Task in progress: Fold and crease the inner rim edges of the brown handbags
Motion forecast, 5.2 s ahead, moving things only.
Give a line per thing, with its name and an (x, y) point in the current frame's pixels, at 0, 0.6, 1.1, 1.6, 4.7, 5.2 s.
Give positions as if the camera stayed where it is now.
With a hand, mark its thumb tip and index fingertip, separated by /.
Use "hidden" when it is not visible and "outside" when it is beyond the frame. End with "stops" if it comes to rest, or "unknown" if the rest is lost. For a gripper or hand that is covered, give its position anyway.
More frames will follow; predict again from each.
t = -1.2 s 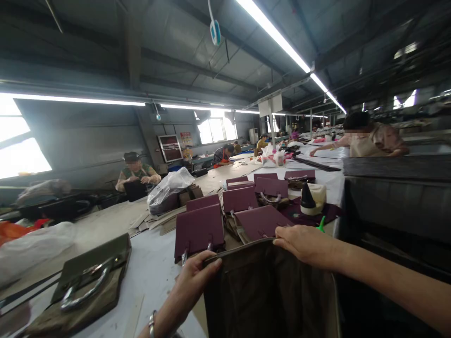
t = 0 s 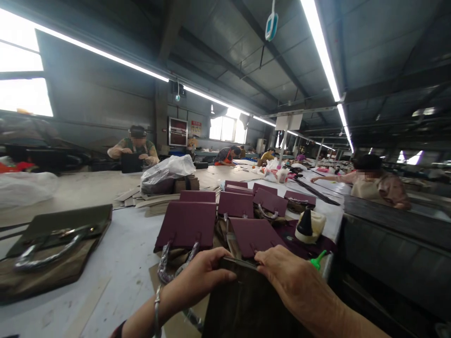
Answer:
olive-brown handbag: (247, 308) (225, 308) (224, 307) (227, 328) outside (241, 336)
left hand: (235, 278)/(236, 271) (224, 278)/(228, 270) (223, 278)/(230, 266) (227, 277)/(230, 262) outside (223, 314)/(228, 309)
right hand: (262, 267)/(253, 263) (238, 265)/(233, 270) (239, 264)/(233, 268) (234, 259)/(235, 264) outside outside/(280, 326)

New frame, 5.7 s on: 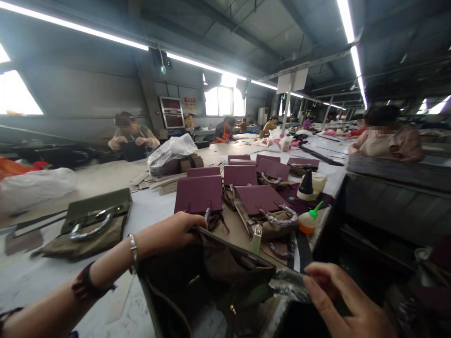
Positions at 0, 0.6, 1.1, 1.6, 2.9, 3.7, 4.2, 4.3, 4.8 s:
olive-brown handbag: (211, 289) (224, 272) (224, 274) (222, 275) (223, 268) (216, 266) stops
left hand: (198, 238)/(209, 235) (205, 262)/(218, 250) (210, 267)/(216, 277) (212, 251)/(212, 264) (218, 234)/(224, 240) (217, 239)/(216, 247) (210, 236)/(212, 243) stops

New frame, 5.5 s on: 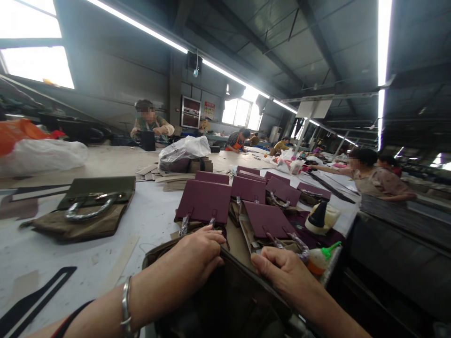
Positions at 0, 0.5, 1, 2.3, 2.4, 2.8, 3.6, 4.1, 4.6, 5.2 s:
olive-brown handbag: (225, 300) (224, 301) (224, 303) (217, 312) (216, 311) (216, 295) (221, 278) (224, 273) (221, 270) (219, 269)
left hand: (221, 256)/(225, 264) (221, 256)/(224, 263) (221, 255)/(225, 263) (203, 241)/(190, 251) (204, 238)/(198, 245) (205, 236)/(199, 244) (204, 236)/(202, 242) (207, 231)/(207, 236) (214, 224)/(214, 231) (214, 224)/(213, 230)
right hand: (252, 254)/(266, 278) (261, 258)/(267, 274) (256, 269)/(263, 284) (258, 273)/(249, 271) (258, 275)/(249, 274) (259, 269)/(253, 275) (259, 259)/(255, 269) (259, 256)/(250, 254) (251, 253)/(254, 252) (251, 248)/(258, 257)

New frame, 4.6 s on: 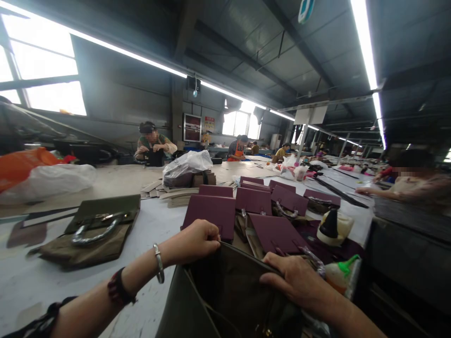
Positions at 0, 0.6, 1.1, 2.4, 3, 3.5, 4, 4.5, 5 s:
olive-brown handbag: (229, 296) (227, 295) (228, 292) (223, 295) (222, 289) (219, 287) (221, 283) (220, 284) (222, 287)
left hand: (219, 244)/(219, 251) (219, 243)/(219, 250) (216, 245)/(218, 251) (213, 245)/(213, 251) (209, 246)/(211, 252) (208, 245)/(211, 252) (209, 246)/(212, 251) (207, 255)/(208, 263) (202, 262)/(201, 272)
right hand: (260, 275)/(264, 273) (260, 268)/(268, 278) (258, 265)/(267, 279) (260, 270)/(269, 282) (250, 263)/(256, 275) (239, 259)/(244, 271) (237, 260)/(243, 271) (236, 256)/(243, 267) (235, 258)/(241, 270)

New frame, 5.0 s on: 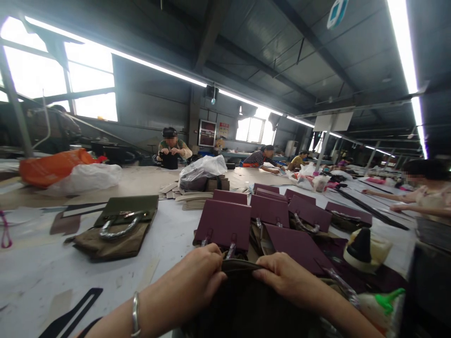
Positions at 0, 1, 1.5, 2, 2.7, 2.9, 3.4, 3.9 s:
olive-brown handbag: (243, 305) (238, 312) (232, 306) (230, 303) (247, 309) (256, 313) (261, 328) outside
left hand: (222, 273)/(221, 286) (223, 261)/(224, 268) (222, 260)/(223, 269) (220, 260)/(222, 268) (233, 250)/(228, 256) (240, 251)/(233, 255) (241, 251)/(235, 245) (245, 258)/(241, 260)
right hand: (256, 273)/(262, 288) (253, 281)/(260, 294) (251, 273)/(250, 276) (236, 267)/(241, 273) (287, 266)/(282, 278) (298, 281)/(290, 286) (312, 299)/(309, 316) (321, 298)/(304, 307)

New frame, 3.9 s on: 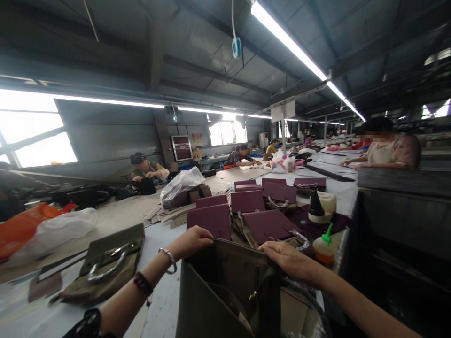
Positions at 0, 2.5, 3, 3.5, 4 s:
olive-brown handbag: (231, 293) (199, 265) (239, 317) (229, 317) (218, 309)
left hand: (214, 242)/(214, 245) (236, 284)/(245, 270) outside/(188, 317) (185, 292)/(189, 300) (189, 286)/(202, 272)

